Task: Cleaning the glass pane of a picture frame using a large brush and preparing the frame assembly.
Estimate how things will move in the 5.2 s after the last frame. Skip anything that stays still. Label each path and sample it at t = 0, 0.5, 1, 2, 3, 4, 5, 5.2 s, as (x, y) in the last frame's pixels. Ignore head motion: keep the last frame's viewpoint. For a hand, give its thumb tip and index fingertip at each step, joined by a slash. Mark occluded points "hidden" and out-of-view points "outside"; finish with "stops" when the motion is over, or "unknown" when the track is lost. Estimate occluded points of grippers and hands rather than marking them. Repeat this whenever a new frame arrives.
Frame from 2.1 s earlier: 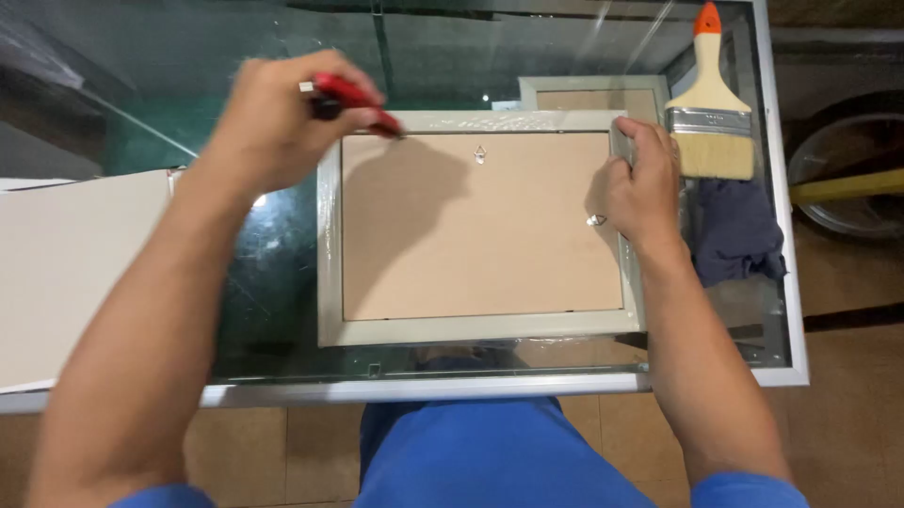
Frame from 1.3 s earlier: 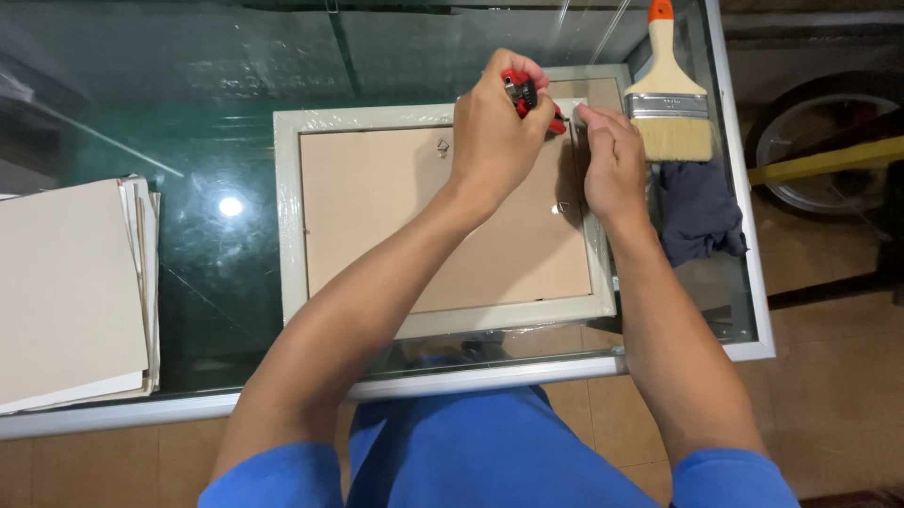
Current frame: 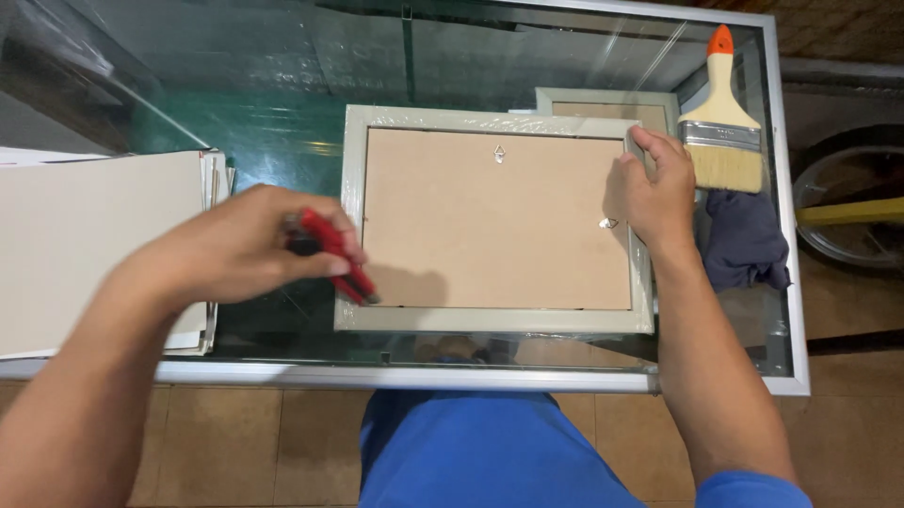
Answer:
red utility knife: (336, 257) (578, 136) (611, 178) (337, 263) (339, 145) (320, 322) (511, 111) (399, 109)
left hand: (337, 273)/(349, 262) (589, 146)/(580, 116) (617, 192)/(616, 166) (325, 283)/(353, 270) (352, 146)/(344, 126) (335, 339)/(348, 301) (509, 131)/(528, 114) (405, 126)/(418, 108)
right hand: (629, 163)/(633, 135) (644, 152)/(631, 132) (652, 145)/(630, 135) (652, 146)/(631, 137) (636, 151)/(630, 139) (634, 154)/(627, 141) (652, 148)/(633, 139) (650, 148)/(633, 140)

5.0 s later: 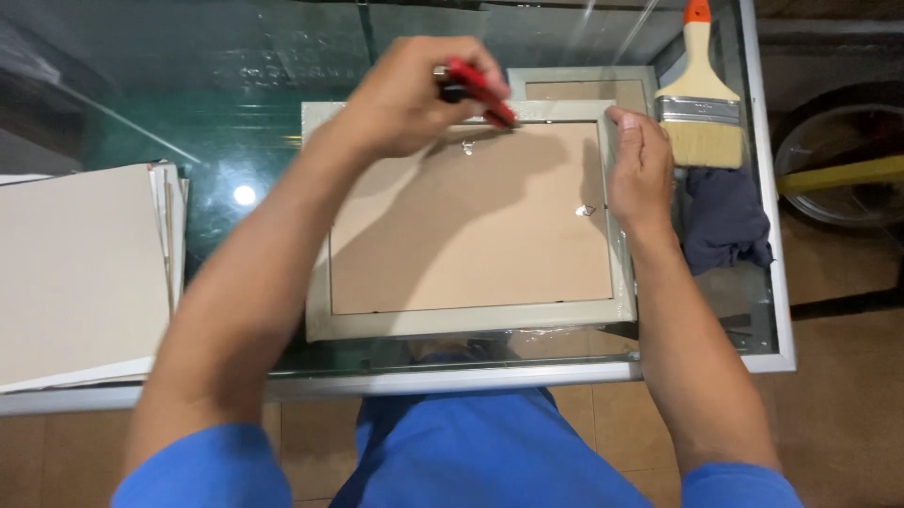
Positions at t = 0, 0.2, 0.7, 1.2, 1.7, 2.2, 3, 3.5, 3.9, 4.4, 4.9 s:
red utility knife: (476, 92) (357, 96) (452, 84) (568, 89) (258, 98) (542, 106) (552, 268) (300, 144) (307, 194) (304, 360) (571, 243)
left hand: (477, 113)/(493, 93) (366, 113)/(377, 93) (462, 105)/(476, 84) (563, 105)/(585, 87) (261, 111)/(270, 96) (552, 123)/(541, 89) (559, 294)/(561, 256) (313, 162)/(298, 124) (319, 216)/(304, 172) (324, 399)/(312, 333) (566, 256)/(593, 235)
right hand: (629, 123)/(610, 116) (628, 124)/(611, 116) (616, 135)/(610, 115) (610, 147)/(612, 115) (607, 146)/(609, 115) (641, 120)/(612, 116) (634, 123)/(610, 116) stops

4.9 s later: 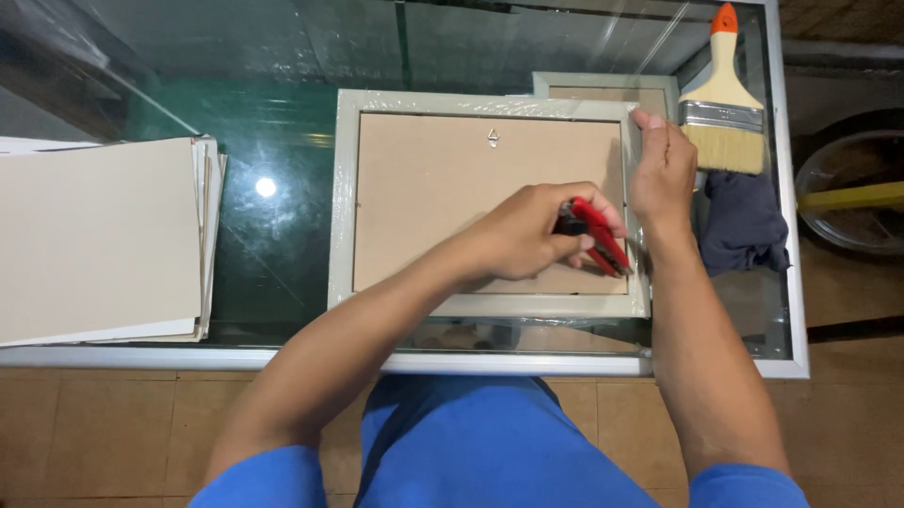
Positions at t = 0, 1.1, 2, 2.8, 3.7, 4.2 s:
red utility knife: (595, 234) (248, 226) (238, 217) stops
left hand: (590, 245)/(617, 226) (248, 217)/(248, 222) (414, 130)/(408, 119) (418, 127)/(413, 120) (418, 127)/(411, 122) (353, 181)/(347, 174)
right hand: (659, 123)/(630, 116) (652, 128)/(634, 119) (572, 133)/(577, 128) (572, 131)/(579, 128) (573, 133)/(580, 132) (617, 212)/(636, 205)

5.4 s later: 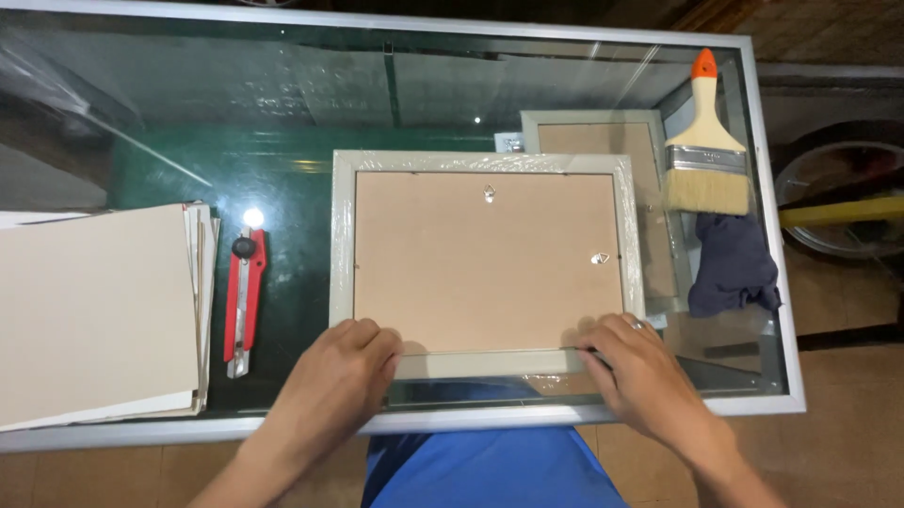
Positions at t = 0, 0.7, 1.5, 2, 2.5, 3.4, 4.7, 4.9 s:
left hand: (394, 357)/(394, 353) (348, 269)/(342, 266) (345, 270)/(349, 270) (391, 171)/(388, 167) (404, 173)/(402, 167) (351, 238)/(343, 240) (374, 360)/(382, 356) (394, 357)/(388, 357)
right hand: (584, 360)/(583, 351) (614, 258)/(625, 264) (623, 261)/(624, 265) (555, 179)/(560, 172) (572, 176)/(569, 172) (618, 233)/(627, 236) (583, 350)/(580, 345) (585, 354)/(575, 331)

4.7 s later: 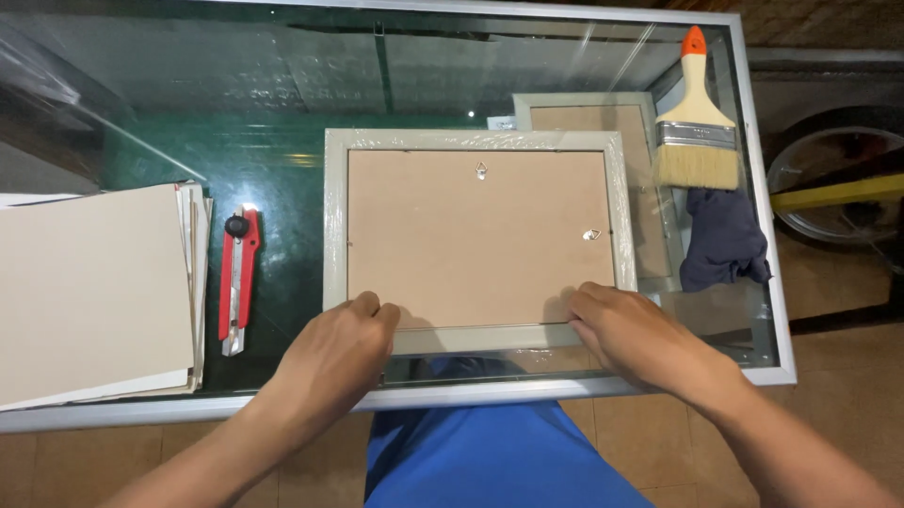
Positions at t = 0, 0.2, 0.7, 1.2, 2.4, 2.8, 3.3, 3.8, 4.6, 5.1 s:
brown backing board: (480, 238) (480, 238) (480, 238) (484, 240) hidden (478, 53) (478, 66) stops
clear plastic film: hidden hidden hidden hidden (482, 238) (482, 238) (482, 238) (482, 238) (489, 242) (480, 112)
left hand: (370, 336)/(378, 332) (389, 333)/(384, 333) (388, 160)/(380, 131) (342, 122)/(354, 118) (377, 146)/(371, 134) (388, 159)/(376, 139) (386, 145)/(366, 118) (393, 145)/(366, 106) (390, 151)/(364, 109) (357, 127)/(360, 99)
right hand: (576, 324)/(574, 320) (578, 330)/(569, 307) (502, 189)/(498, 170) (484, 164)/(493, 170) unknown

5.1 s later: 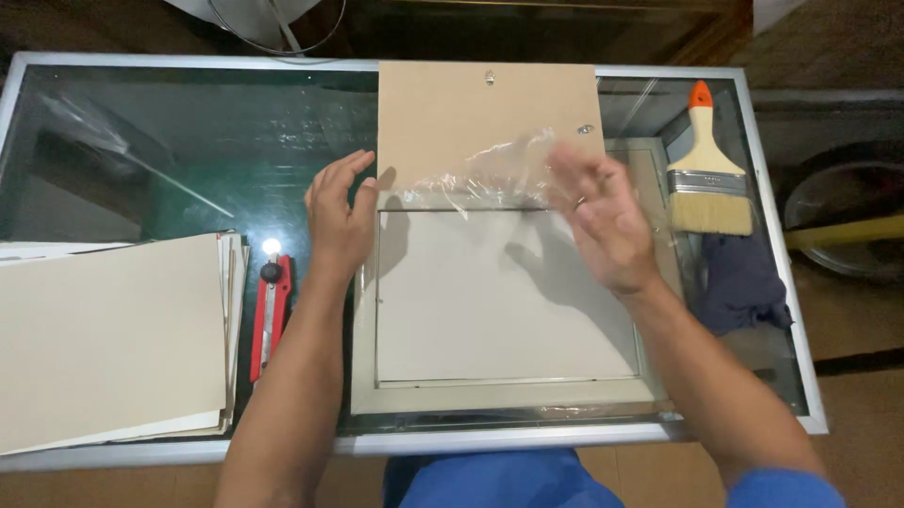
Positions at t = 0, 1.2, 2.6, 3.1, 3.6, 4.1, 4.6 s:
clear plastic film: (487, 172) (488, 128) stops
white paper sheet: (504, 295) (504, 295) (517, 284) (580, 418) (614, 491) hidden hidden
left hand: (372, 182)/(375, 156) (407, 209)/(382, 152) (430, 229)/(386, 157) (409, 203)/(386, 154) (408, 200)/(388, 156) (410, 198)/(389, 156) (390, 181)/(373, 146)
right hand: (573, 208)/(586, 176) (549, 200)/(573, 153) (608, 223)/(603, 211) unknown

